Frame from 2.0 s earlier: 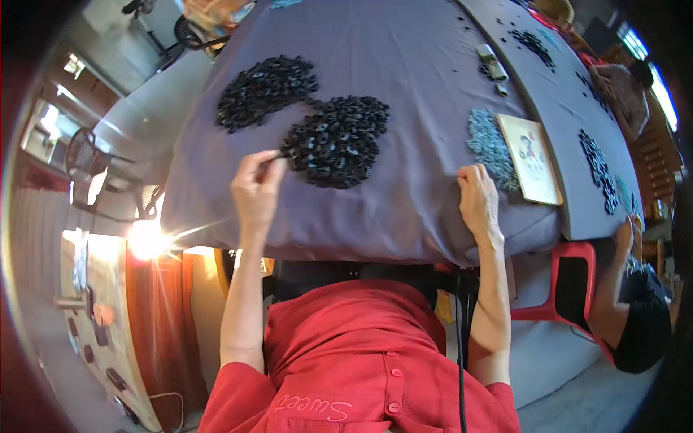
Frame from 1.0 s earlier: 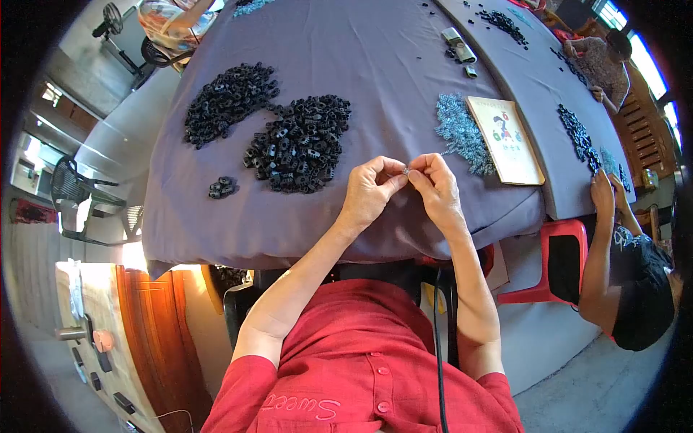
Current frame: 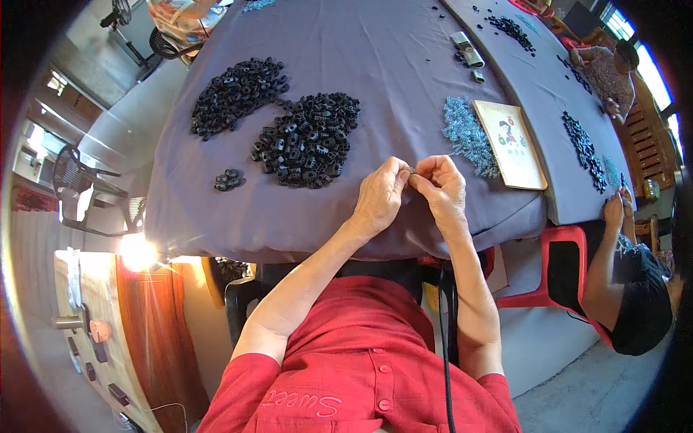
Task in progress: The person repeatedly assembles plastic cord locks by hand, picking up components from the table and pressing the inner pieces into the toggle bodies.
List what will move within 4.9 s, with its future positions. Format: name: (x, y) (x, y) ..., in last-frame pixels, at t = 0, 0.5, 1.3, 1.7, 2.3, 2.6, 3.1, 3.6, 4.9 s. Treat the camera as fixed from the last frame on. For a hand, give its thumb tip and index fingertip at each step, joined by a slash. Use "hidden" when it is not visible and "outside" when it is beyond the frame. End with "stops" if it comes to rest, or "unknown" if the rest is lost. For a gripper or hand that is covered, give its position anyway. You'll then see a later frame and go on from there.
right hand: (413, 176)/(420, 167) (412, 172)/(417, 163) (414, 171)/(417, 163) (416, 169)/(416, 164) (412, 174)/(413, 167) (412, 176)/(412, 171) (409, 171)/(408, 176) (415, 166)/(412, 183) (413, 168)/(413, 185)

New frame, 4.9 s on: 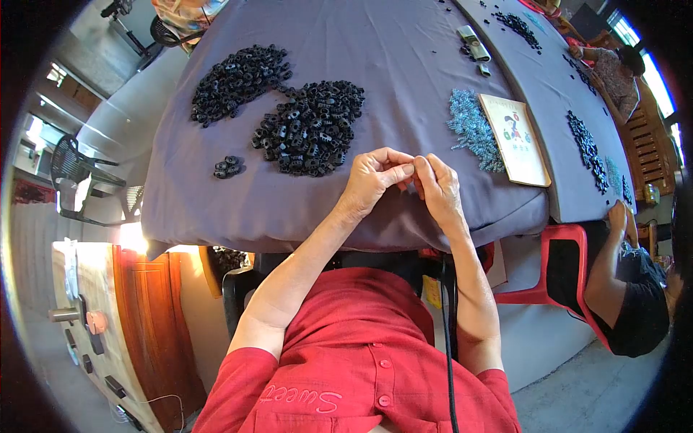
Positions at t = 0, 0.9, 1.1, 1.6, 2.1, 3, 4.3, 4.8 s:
left hand: (409, 168)/(413, 162) (397, 157)/(394, 157) (398, 158)/(399, 159) (400, 156)/(399, 155) (401, 153)/(402, 146) (389, 144)/(396, 149) (353, 141)/(353, 138) (325, 143)/(324, 132)
right hand: (419, 159)/(418, 176) (406, 172)/(410, 159) (408, 173)/(411, 156) (410, 169)/(410, 154) (410, 162)/(417, 151) (442, 153)/(440, 151) (415, 160)/(415, 158) (411, 162)/(411, 159)

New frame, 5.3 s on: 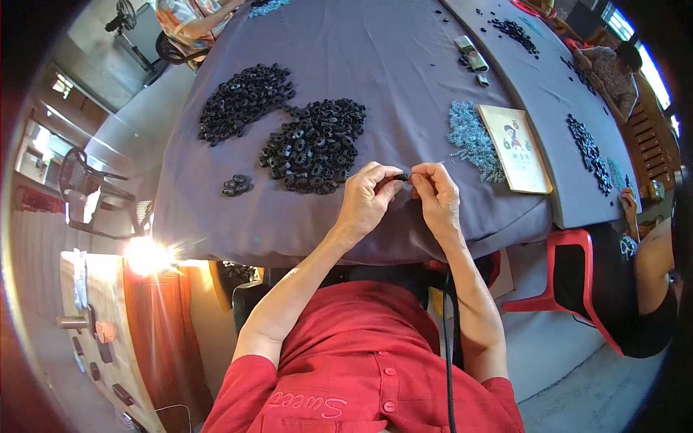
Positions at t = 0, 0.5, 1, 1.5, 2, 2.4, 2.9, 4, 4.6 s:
black cord lock toggle body: (400, 176) (396, 177) (384, 169) (390, 177) (384, 184) (375, 184) (378, 185) (396, 161) (403, 164)
left hand: (397, 184)/(400, 174) (396, 183)/(398, 174) (384, 172)/(385, 164) (387, 175)/(390, 169) (380, 181)/(381, 177) (365, 179)/(357, 166) (370, 182)/(372, 175) (392, 157)/(393, 153) (398, 161)/(400, 158)
right hand: (416, 176)/(415, 172) (413, 177)/(412, 173) (406, 183)/(409, 177) (399, 186)/(404, 183) (394, 185)/(398, 185) (357, 152)/(355, 146) (356, 152)/(353, 141) (415, 171)/(416, 164) (408, 175)/(412, 169)

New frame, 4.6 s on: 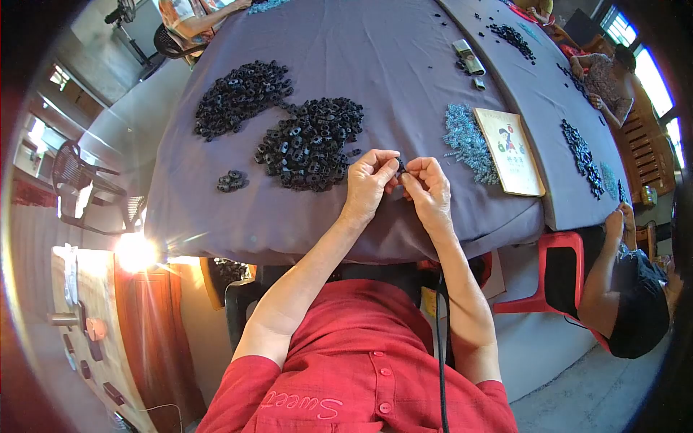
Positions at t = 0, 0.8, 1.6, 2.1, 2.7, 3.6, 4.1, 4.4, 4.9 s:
black cord lock toggle body: (400, 163) (397, 168) (398, 171) (394, 170) (392, 168) (397, 175) (398, 177) (396, 176) (388, 180)
left hand: (395, 160)/(397, 157) (394, 160)/(394, 157) (397, 169)/(398, 165) (392, 165)/(392, 162) (392, 165)/(389, 159) (391, 172)/(397, 159) (391, 174)/(397, 162) (391, 170)/(395, 163) (390, 185)/(390, 178)
right hand: (405, 175)/(408, 169) (403, 175)/(406, 174) (403, 177)/(409, 176) (402, 175)/(409, 174) (398, 177)/(403, 170) (391, 187)/(395, 167) (390, 186)/(395, 168) (403, 178)/(408, 158) (436, 171)/(436, 168)

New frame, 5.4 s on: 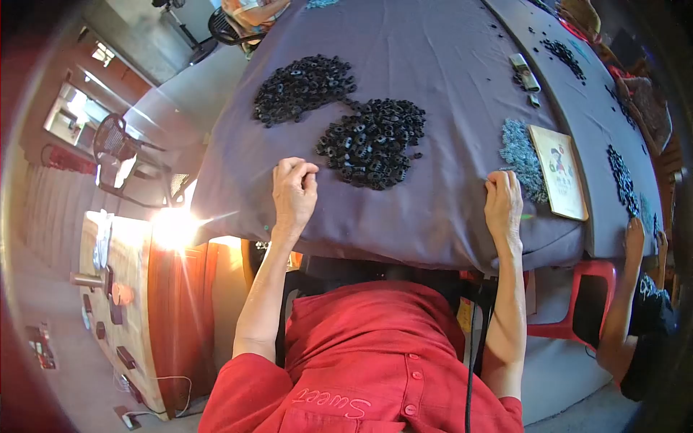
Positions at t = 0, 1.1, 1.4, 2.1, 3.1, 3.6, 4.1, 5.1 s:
black cord lock inner plunger: hidden hidden hidden hidden (459, 168) (465, 181) (461, 183) (458, 185)
left hand: (312, 174)/(314, 169) (449, 182)/(450, 173) (448, 186)/(450, 176) (444, 185)/(444, 177) (446, 176)/(449, 169) (457, 175)/(463, 171) (455, 173)/(458, 171) (452, 177)/(455, 170)
right hand: (491, 183)/(493, 179) (473, 184)/(469, 179) (468, 184)/(466, 179) (449, 182)/(449, 176) (460, 168)/(462, 161) (471, 184)/(471, 181) (463, 185)/(465, 186) (459, 185)/(462, 188)

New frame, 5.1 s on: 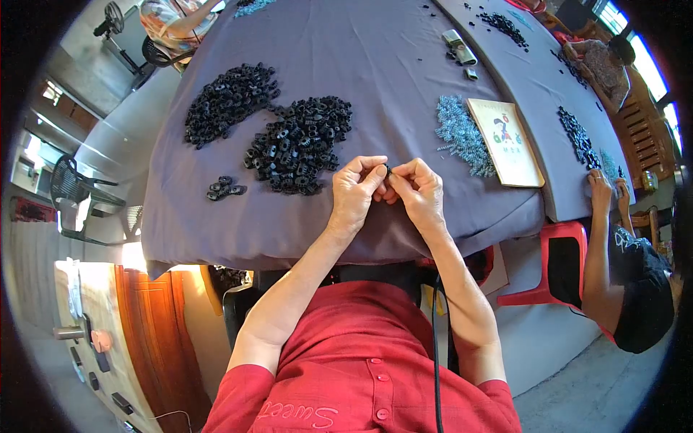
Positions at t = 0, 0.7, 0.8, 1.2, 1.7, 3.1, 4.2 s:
black cord lock toggle body: (387, 171) (385, 174) (386, 176) (392, 179) (386, 178) (380, 183) (239, 174)
left hand: (382, 168)/(385, 160) (380, 164)/(378, 152) (381, 167)/(378, 153) (388, 171)/(386, 158) (379, 169)/(383, 156) (376, 167)/(382, 168) (242, 178)/(240, 166)
right hand: (391, 174)/(394, 177) (387, 180)/(391, 174) (387, 184)/(391, 175) (385, 192)/(389, 168) (376, 189)/(381, 171) (431, 162)/(431, 157) (429, 163)/(431, 157)

